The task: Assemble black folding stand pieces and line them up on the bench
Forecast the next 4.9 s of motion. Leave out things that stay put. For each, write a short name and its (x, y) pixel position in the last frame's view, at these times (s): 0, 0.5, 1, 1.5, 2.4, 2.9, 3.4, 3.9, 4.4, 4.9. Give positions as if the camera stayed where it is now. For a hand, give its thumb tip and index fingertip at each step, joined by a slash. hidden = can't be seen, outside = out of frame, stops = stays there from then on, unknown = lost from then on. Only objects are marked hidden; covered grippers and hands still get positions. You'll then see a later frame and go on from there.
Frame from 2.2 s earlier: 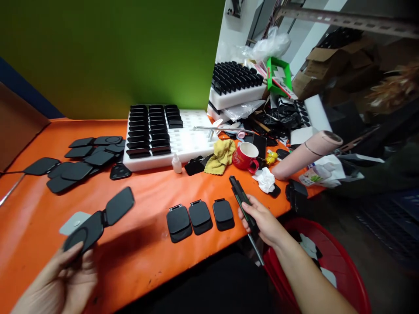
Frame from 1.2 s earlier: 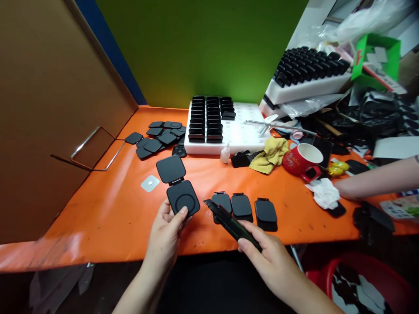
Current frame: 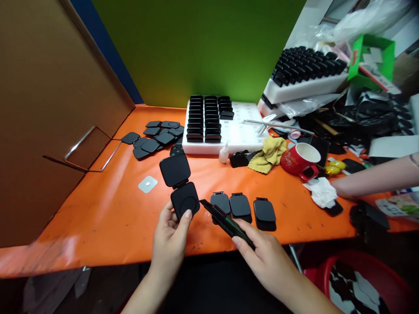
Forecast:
black hinged folding stand: (180, 185) (182, 184) (179, 183) (179, 183) (181, 184) (179, 185) (179, 183) (181, 181) (188, 180) (177, 172)
black and green utility knife: (227, 224) (229, 222) (228, 223) (229, 223) (228, 224) (227, 225) (228, 221) (229, 220) (234, 219) (219, 215)
black square cover pad with circle: (185, 201) (186, 202) (185, 201) (185, 201) (186, 201) (185, 200) (185, 200) (185, 200) (190, 200) (181, 188)
left hand: (191, 211)/(184, 199) (192, 211)/(185, 198) (190, 209)/(183, 198) (191, 209)/(185, 197) (191, 210)/(185, 198) (193, 211)/(186, 199) (190, 209)/(184, 197) (191, 207)/(185, 195) (192, 205)/(191, 193) (184, 192)/(168, 177)
right hand: (239, 239)/(229, 221) (241, 235)/(230, 219) (241, 238)/(229, 221) (241, 237)/(229, 220) (240, 239)/(228, 221) (238, 241)/(230, 221) (237, 231)/(227, 216) (238, 229)/(227, 214) (242, 224)/(229, 216) (223, 224)/(215, 208)

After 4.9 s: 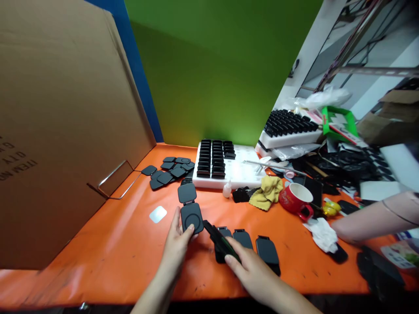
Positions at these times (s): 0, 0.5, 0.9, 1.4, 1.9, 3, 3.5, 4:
black hinged folding stand: (189, 203) (188, 208) (189, 209) (192, 212) (191, 213) hidden hidden (267, 227)
black and green utility knife: (225, 246) (223, 255) (221, 263) (220, 265) (223, 268) (289, 233) (294, 235) (294, 235)
black square cover pad with circle: (192, 219) (190, 222) (189, 225) (190, 227) (189, 230) hidden hidden (258, 240)
left hand: (195, 222)/(180, 208) (191, 224)/(191, 210) (197, 238)/(193, 216) (197, 239)/(195, 219) (193, 235)/(189, 220) unknown

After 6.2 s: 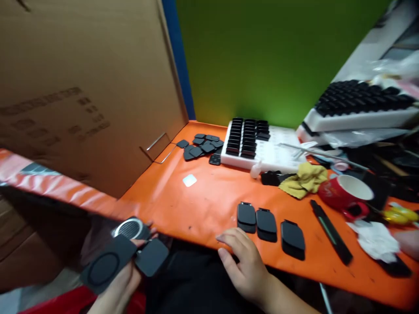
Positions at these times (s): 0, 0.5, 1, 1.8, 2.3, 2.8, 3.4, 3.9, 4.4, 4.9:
black hinged folding stand: (141, 245) (149, 245) (155, 245) (149, 260) (202, 245) (219, 240) (229, 228) (246, 222) (143, 237) hidden
black square cover pad with circle: (107, 264) hidden hidden (113, 287) (171, 255) (191, 245) (201, 233) (212, 239) (85, 252) hidden
right hand: (223, 254)/(216, 243) (206, 270)/(201, 265) (205, 262)/(203, 259) (197, 248)/(193, 247) (223, 224)/(217, 226) (233, 217)/(228, 225) (238, 212)/(239, 221) (258, 214)/(257, 223) (221, 223)/(217, 227) (209, 271)/(208, 271)

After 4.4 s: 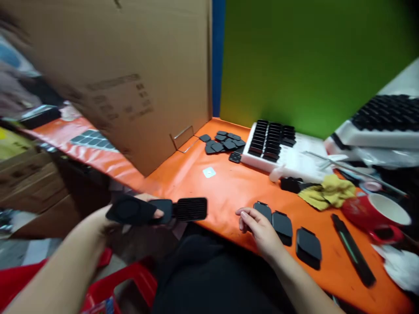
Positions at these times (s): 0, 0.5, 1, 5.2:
right hand: (243, 213)/(238, 216) (228, 253)/(225, 254) (216, 251)/(212, 254) (416, 281)/outside

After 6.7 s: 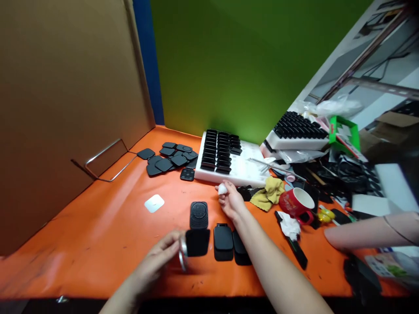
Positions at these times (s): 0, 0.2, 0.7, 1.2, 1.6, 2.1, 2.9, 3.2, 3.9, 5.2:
black square cover pad with circle: (197, 242) hidden hidden hidden hidden hidden hidden hidden (201, 211) (174, 201)
silver metal ring: (183, 253) (214, 254) (215, 245) (215, 244) (215, 241) (215, 240) (216, 241) (216, 240) (185, 212) (199, 212)
small white glue bottle: (223, 189) (212, 188) (206, 191) (206, 190) (206, 189) (207, 189) (216, 198) (216, 197) (222, 187) (221, 188)
left hand: (179, 243)/(180, 252) (206, 244)/(204, 254) (209, 238)/(206, 246) (209, 237)/(207, 246) (209, 236)/(208, 245) (210, 234)/(208, 244) (210, 234)/(207, 245) (210, 235)/(207, 245) (184, 214)/(188, 218) (191, 222)/(187, 217)
right hand: (225, 181)/(223, 182) (209, 185)/(211, 184) (200, 187)/(202, 188) (200, 187)/(201, 187) (200, 186)/(201, 188) (202, 185)/(203, 187) (210, 196)/(210, 199) (209, 197)/(210, 199) (222, 187)/(222, 186) (206, 204)/(208, 209)

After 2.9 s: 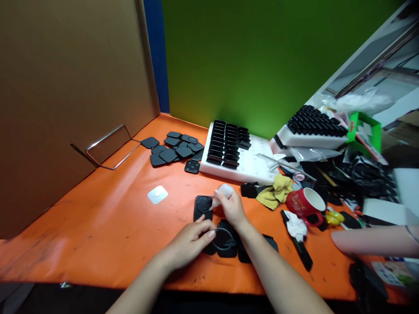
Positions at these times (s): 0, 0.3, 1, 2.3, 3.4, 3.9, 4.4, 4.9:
black square cover pad with circle: hidden hidden (208, 207) (179, 193) (200, 216) (211, 206) (205, 208) (204, 208)
silver metal ring: (223, 240) (223, 239) (191, 208) (204, 206) (206, 203) (206, 203) hidden hidden
small white glue bottle: (223, 194) (223, 193) (229, 182) stops
left hand: (216, 231)/(212, 242) (216, 232)/(212, 242) (190, 209)/(193, 213) (195, 217)/(191, 211) (194, 224)/(185, 197) (199, 227)/(197, 194) (203, 225)/(195, 191) (203, 225)/(194, 191)
right hand: (217, 191)/(216, 194) (216, 192)/(217, 195) (229, 182)/(229, 181) (212, 199)/(213, 204) (206, 215)/(207, 213) (218, 207)/(219, 209) (211, 209)/(214, 212) (211, 209)/(214, 213)

